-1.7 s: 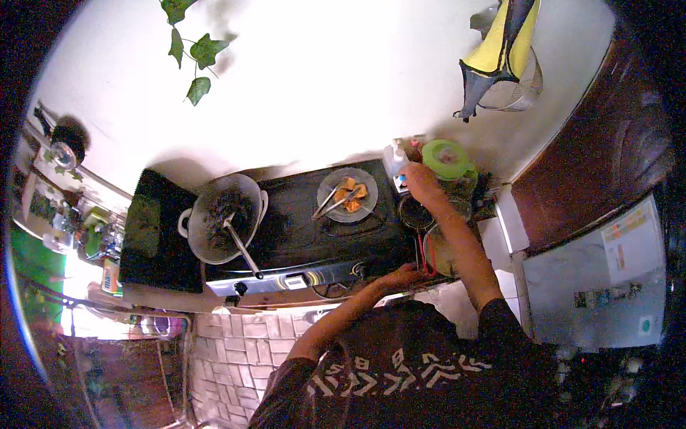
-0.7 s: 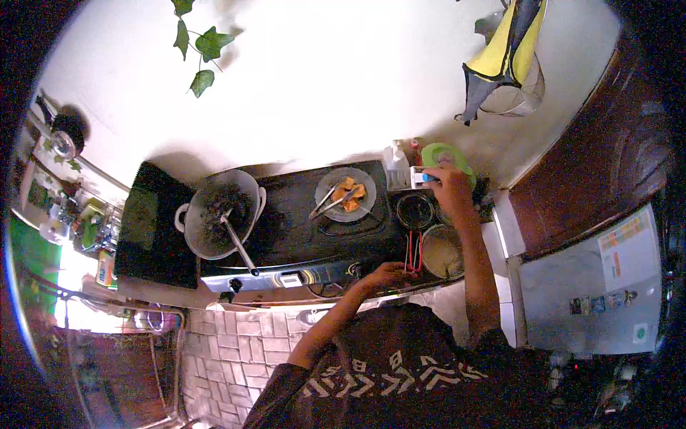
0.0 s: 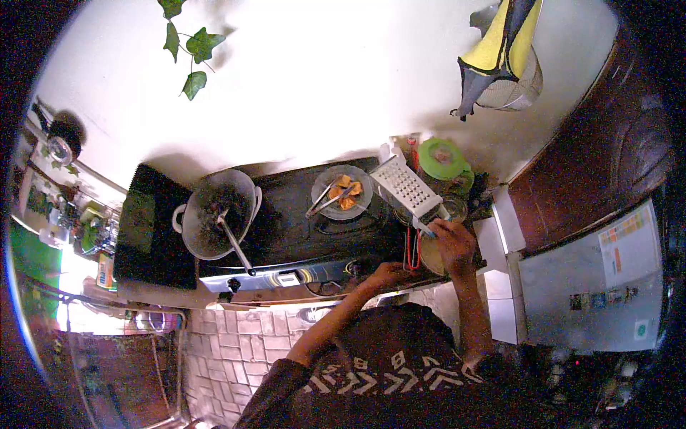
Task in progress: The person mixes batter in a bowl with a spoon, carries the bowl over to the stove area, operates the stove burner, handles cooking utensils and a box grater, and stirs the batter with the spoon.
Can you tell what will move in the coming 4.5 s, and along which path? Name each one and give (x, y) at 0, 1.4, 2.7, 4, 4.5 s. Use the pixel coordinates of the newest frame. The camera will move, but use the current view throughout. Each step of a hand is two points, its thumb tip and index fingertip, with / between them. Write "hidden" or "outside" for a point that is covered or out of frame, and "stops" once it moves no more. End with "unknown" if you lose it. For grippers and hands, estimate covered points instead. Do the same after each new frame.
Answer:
metal box grater with white and blue handle: (407, 188) (368, 218) (373, 223) (385, 227) (390, 220)
left hand: (409, 269)/(413, 269) (379, 236)/(369, 225) (356, 236)/(349, 205) (380, 240)/(357, 213) (385, 235)/(367, 210)
right hand: (438, 234)/(432, 225) (405, 272)/(423, 253) (381, 291)/(383, 281) (400, 278)/(401, 277) (393, 277)/(398, 272)

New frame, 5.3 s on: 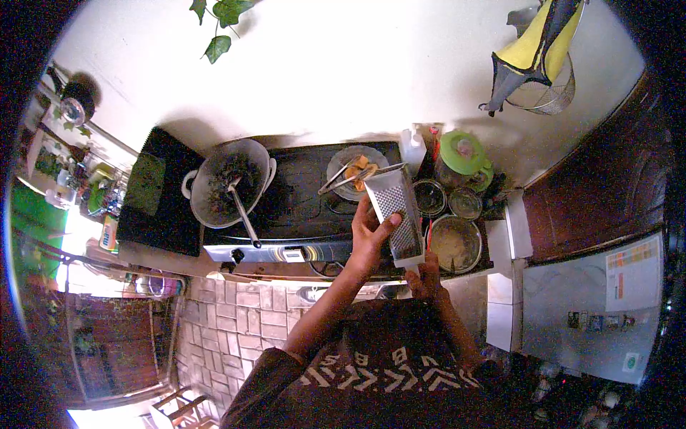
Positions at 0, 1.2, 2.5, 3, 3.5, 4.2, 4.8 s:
metal box grater with white and blue handle: (397, 216) (398, 215) (418, 196) (417, 196) (417, 194) (409, 196) (405, 197)
left hand: (398, 216)/(379, 190) (393, 211)/(383, 194) (416, 220)/(394, 180) (427, 221)/(395, 179) (429, 236)/(413, 191) (414, 207)/(377, 177) (405, 207)/(379, 178)
right hand: (402, 272)/(407, 267) (405, 272)/(406, 266) (403, 256)/(416, 246) (403, 256)/(413, 249) (420, 246)/(424, 248) (433, 258)/(430, 251) (406, 252)/(413, 246)

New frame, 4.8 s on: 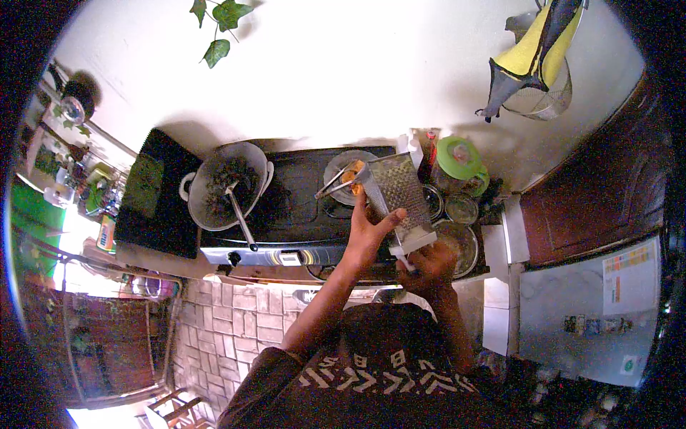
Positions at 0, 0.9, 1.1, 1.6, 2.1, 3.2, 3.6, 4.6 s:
metal box grater with white and blue handle: (400, 203) (379, 203) (378, 200) (392, 201) (389, 207) (375, 213) stops
left hand: (400, 213)/(374, 184) (377, 199)/(374, 189) (373, 201)/(375, 191) (376, 205)/(369, 182) (400, 227)/(366, 188) (372, 198)/(370, 194) (374, 215)/(352, 191) (366, 214)/(352, 191)
right hand: (400, 257)/(407, 251) (402, 264)/(402, 260) (404, 259)/(417, 251) (413, 247)/(422, 241) (402, 260)/(408, 258) (387, 275)/(383, 271) (382, 279)/(380, 273) (400, 261)/(422, 225)

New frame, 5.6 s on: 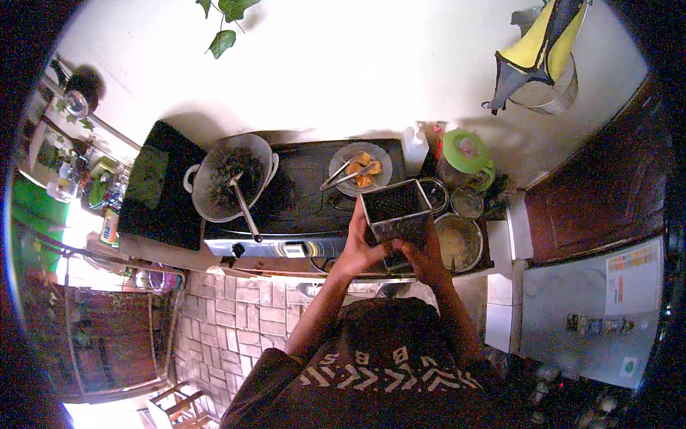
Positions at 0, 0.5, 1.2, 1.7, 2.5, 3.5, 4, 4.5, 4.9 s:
metal box grater with white and blue handle: (397, 213) (411, 226) (393, 210) (374, 218) (373, 222) (385, 227) (392, 205) (414, 200) (395, 195)
left hand: (399, 245)/(376, 191) (410, 258)/(403, 202) (402, 228)/(375, 199) (355, 201)/(369, 195) (352, 208)/(363, 201) (390, 222)/(373, 206) (384, 211)/(359, 180) (427, 238)/(407, 188) (401, 214)/(363, 176)
right hand: (400, 242)/(414, 206) (426, 234)/(438, 217) (406, 247)/(435, 189) (362, 275)/(383, 217) (357, 282)/(378, 218) (387, 247)/(405, 181) (388, 243)/(420, 191) (418, 216)/(430, 188) (410, 222)/(425, 182)

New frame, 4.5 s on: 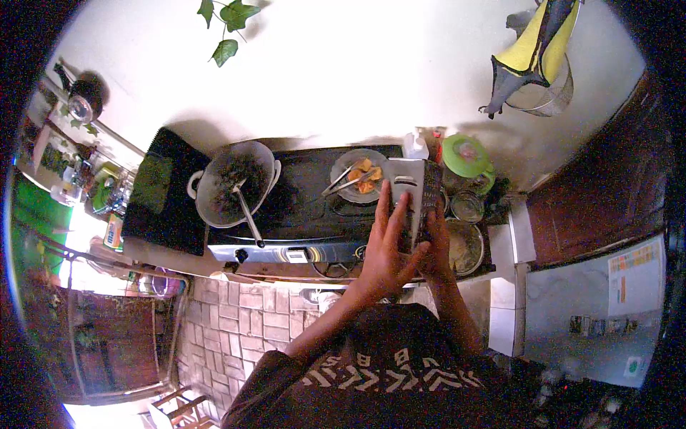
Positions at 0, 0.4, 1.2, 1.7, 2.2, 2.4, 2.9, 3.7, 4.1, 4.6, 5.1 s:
metal box grater with white and blue handle: (413, 204) (394, 200) (398, 218) (402, 213) (431, 206) (430, 208) (428, 219) (425, 224) (424, 223) (422, 229) (416, 222)
left hand: (425, 241)/(405, 192) (400, 218)/(362, 182) (394, 219)/(387, 203) (406, 229)/(368, 183) (424, 255)/(415, 207) (427, 255)/(416, 208) (410, 229)/(416, 212) (414, 237)/(418, 229) (414, 233)/(409, 206) (424, 239)/(391, 184) (420, 235)/(388, 181)
right hand: (417, 220)/(429, 193) (408, 225)/(422, 186) (416, 216)/(421, 194) (407, 218)/(425, 189) (440, 208)/(448, 193) (446, 209)/(450, 192) (448, 224)/(450, 205) (450, 223)/(446, 208) (450, 219)/(439, 205) (440, 221)/(432, 204) (422, 235)/(432, 195)

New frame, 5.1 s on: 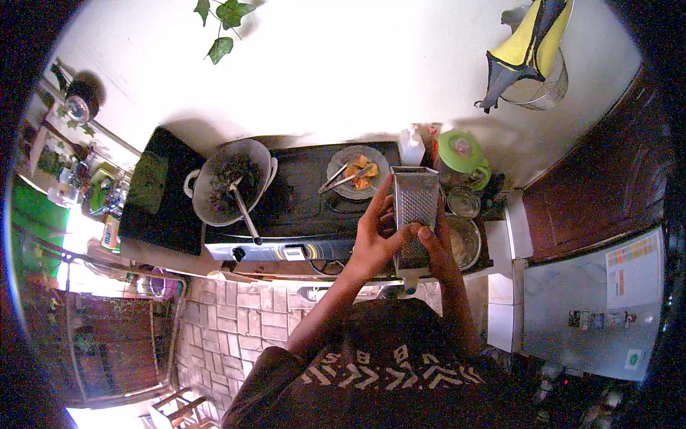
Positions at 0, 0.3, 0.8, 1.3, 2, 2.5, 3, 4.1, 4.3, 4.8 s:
metal box grater with white and blue handle: (414, 216) (412, 216) (406, 214) (399, 212) (397, 219) (395, 220) (385, 211) (424, 174) (425, 171) (420, 170)
left hand: (417, 228)/(385, 175) (414, 227)/(385, 176) (410, 226)/(378, 176) (400, 210)/(375, 179) (396, 211)/(377, 185) (393, 210)/(377, 188) (377, 197)/(395, 197) (410, 248)/(413, 253) (417, 250)/(420, 257) (419, 254)/(420, 261)
right hand: (420, 228)/(428, 188) (419, 226)/(428, 192) (409, 227)/(422, 190) (406, 224)/(417, 187) (401, 238)/(414, 190) (398, 250)/(414, 189) (387, 277)/(399, 215) (442, 197)/(431, 167) (438, 190)/(426, 161) (432, 184)/(416, 161)

